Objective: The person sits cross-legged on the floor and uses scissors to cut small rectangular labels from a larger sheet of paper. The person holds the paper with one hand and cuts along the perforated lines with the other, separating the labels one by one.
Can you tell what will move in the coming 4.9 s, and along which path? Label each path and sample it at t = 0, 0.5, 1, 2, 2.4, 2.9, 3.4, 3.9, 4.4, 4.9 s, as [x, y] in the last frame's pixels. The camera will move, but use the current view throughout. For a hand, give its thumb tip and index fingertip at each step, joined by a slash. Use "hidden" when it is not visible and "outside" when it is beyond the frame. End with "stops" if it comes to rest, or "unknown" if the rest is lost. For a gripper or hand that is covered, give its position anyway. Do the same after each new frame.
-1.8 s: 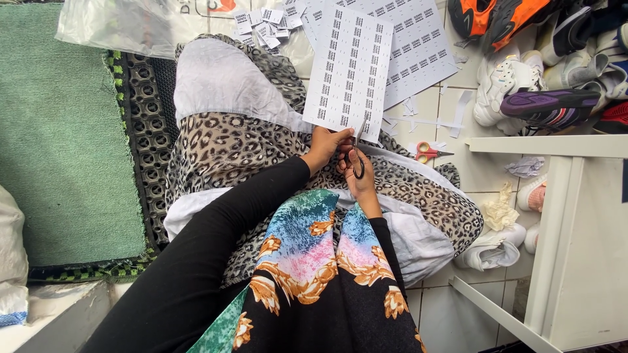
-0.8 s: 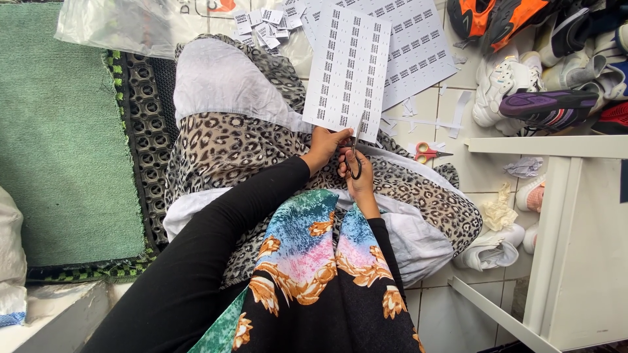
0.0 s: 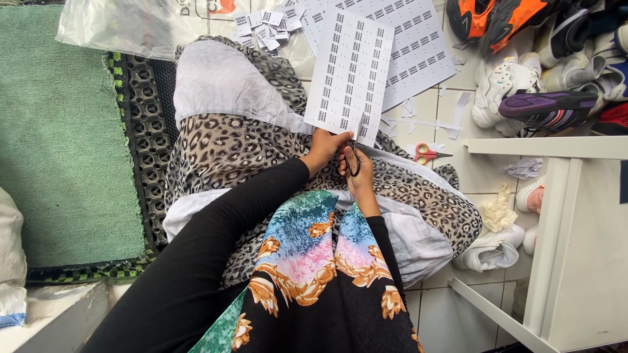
black-handled scissors: [353, 154] [354, 154] [355, 153] [356, 152] [361, 149] [365, 145] [367, 140] [367, 141] [368, 145] [367, 147]
right hand: [347, 145]/[343, 153] [348, 141]/[343, 151] [347, 141]/[344, 149] [347, 140]/[343, 151] [353, 139]/[347, 150] [359, 137]/[349, 152] [361, 131]/[355, 147] [361, 130]/[357, 147] [361, 126]/[357, 142] [359, 126]/[357, 141]

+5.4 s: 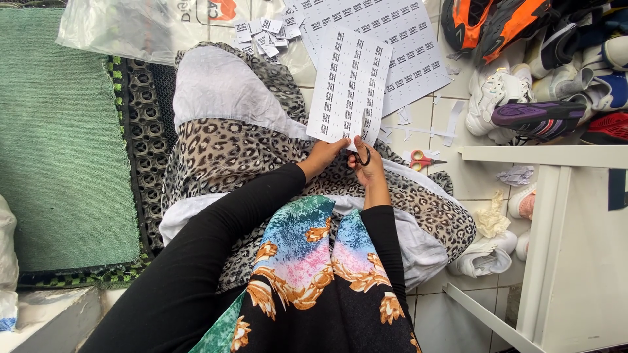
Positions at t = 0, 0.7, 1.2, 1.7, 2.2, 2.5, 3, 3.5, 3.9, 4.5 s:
black-handled scissors: [363, 154] [363, 153] [364, 150] [366, 147] [367, 146] [375, 146] [376, 152] [379, 148] stops
printed label sheet: [349, 88] [349, 88] [350, 90] [352, 92] [353, 95] [361, 97] [358, 104] [361, 96] [364, 99] [365, 104]
left hand: [355, 140]/[347, 147] [356, 139]/[346, 140] [356, 146]/[343, 142] [356, 147]/[346, 141] [358, 146]/[349, 143] [341, 117]/[337, 125] [341, 134]/[337, 115] [339, 139]/[337, 111] [341, 140]/[339, 114] [342, 143]/[341, 120]
right hand: [356, 135]/[352, 147] [354, 132]/[355, 147] [355, 133]/[356, 148] [358, 128]/[356, 145] [363, 127]/[359, 139] [364, 128]/[359, 139] [366, 138]/[364, 148] [368, 131]/[361, 141] [370, 128]/[362, 140] [372, 128]/[364, 140]

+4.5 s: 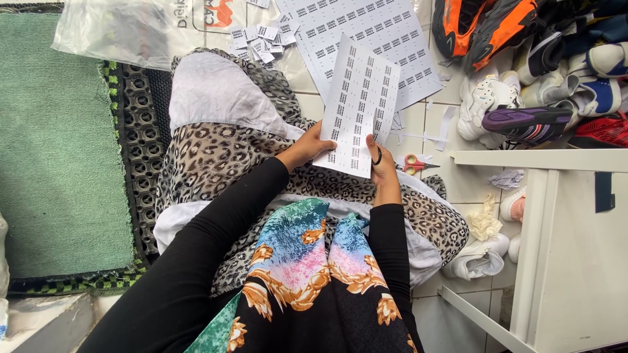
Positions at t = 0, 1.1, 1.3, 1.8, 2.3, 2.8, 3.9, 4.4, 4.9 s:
black-handled scissors: [377, 150] [379, 147] [378, 147] [379, 143] [384, 140] [385, 139] [389, 133] [393, 129] [397, 126]
printed label sheet: [359, 109] [360, 114] [359, 114] [361, 115] [362, 119] [363, 120] [363, 123] stops
left hand: [337, 147]/[336, 125] [337, 150]/[336, 129] [337, 150]/[336, 128] [337, 153]/[337, 133] [339, 156]/[340, 137] [339, 155]/[339, 136] [341, 158]/[342, 136] [340, 161]/[340, 136] [340, 163]/[342, 142]
right hand: [367, 133]/[358, 144] [369, 127]/[363, 140] [368, 129]/[364, 140] [369, 126]/[366, 139] [372, 123]/[368, 137] [376, 121]/[372, 134] [381, 114]/[380, 132] [385, 112]/[384, 128] [387, 108]/[384, 124]

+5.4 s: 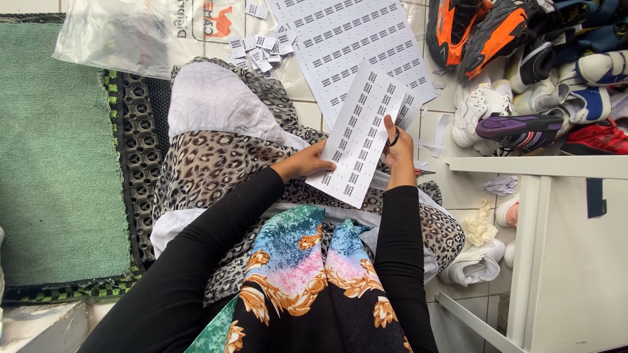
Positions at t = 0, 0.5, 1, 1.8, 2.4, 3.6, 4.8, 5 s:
black-handled scissors: [395, 130] [399, 127] [399, 125] [403, 125] [413, 124] [429, 150] [381, 172] [396, 162]
printed label sheet: [358, 134] [358, 135] [358, 136] [360, 134] [361, 121] [359, 66] stops
narrow label strip: hidden hidden hidden hidden [388, 137] [411, 125] [328, 48] [346, 101]
left hand: [336, 171]/[339, 149] [336, 171]/[340, 149] [334, 173]/[339, 153] [335, 169]/[338, 147] [335, 163]/[335, 135] [370, 150]/[368, 137] [291, 51]/[302, 32] [319, 100]/[326, 80]
right hand: [387, 113]/[384, 130] [388, 110]/[386, 126] [389, 111]/[390, 124] [392, 104]/[392, 120] [408, 105]/[404, 120] [410, 138]/[428, 140] [370, 165]/[378, 161] [387, 153]/[389, 154]

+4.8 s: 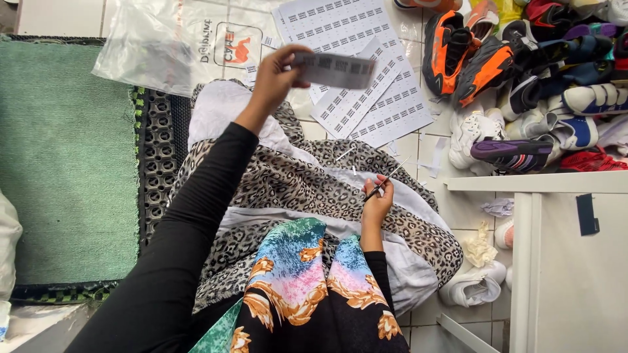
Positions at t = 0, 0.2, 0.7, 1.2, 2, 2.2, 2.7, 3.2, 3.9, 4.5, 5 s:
black-handled scissors: [381, 186] [394, 176] [409, 176] [381, 174] [424, 199] [398, 194] [356, 185] [355, 184] [347, 189] [341, 189] [342, 186]
narrow label strip: [334, 71] [348, 117] [355, 149] [346, 142] [365, 154] [357, 159] [357, 158] [358, 160] [362, 160] [363, 166] [365, 169]
left hand: [301, 72]/[312, 56] [324, 116]/[331, 99] [333, 141]/[338, 132] [318, 129]/[326, 116] [327, 140]/[329, 134] [321, 146]/[323, 140] [318, 147]/[320, 128] [320, 147]/[323, 128] [327, 146]/[331, 127] [333, 159]/[332, 141] [335, 167]/[334, 145]
right hand: [370, 179]/[378, 176] [386, 167]/[388, 169] [392, 164]/[406, 169] [389, 160]/[384, 165] [417, 188]/[425, 192] [390, 183]/[398, 187] [340, 189]/[353, 179] [342, 190]/[352, 180] [338, 190]/[346, 178] [332, 194]/[332, 195] [335, 190]/[331, 188]

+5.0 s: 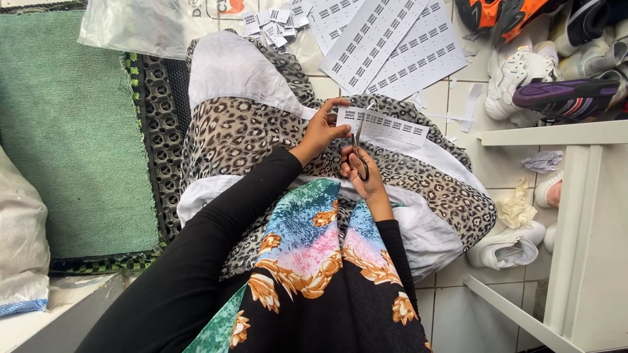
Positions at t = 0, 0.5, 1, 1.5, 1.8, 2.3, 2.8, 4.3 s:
black-handled scissors: [357, 148] [368, 159] [511, 100] [488, 137] [451, 138] [375, 161] [377, 160] [382, 160]
narrow label strip: [383, 127] [374, 107] [418, 118] [408, 99] [352, 88] [323, 96] [325, 107] [328, 108]
left hand: [349, 127]/[347, 102] [348, 95]/[344, 84] [435, 109]/[454, 64] [409, 142]/[411, 120] [397, 120]/[394, 112] [372, 126]/[366, 121] [376, 137]/[370, 138] [380, 139]/[374, 139]
right hand: [350, 153]/[345, 151] [353, 166]/[353, 155] [457, 102]/[489, 99] [459, 112]/[488, 120] [416, 127]/[440, 126] [360, 168]/[362, 159] [365, 167]/[364, 158] [374, 166]/[368, 156]

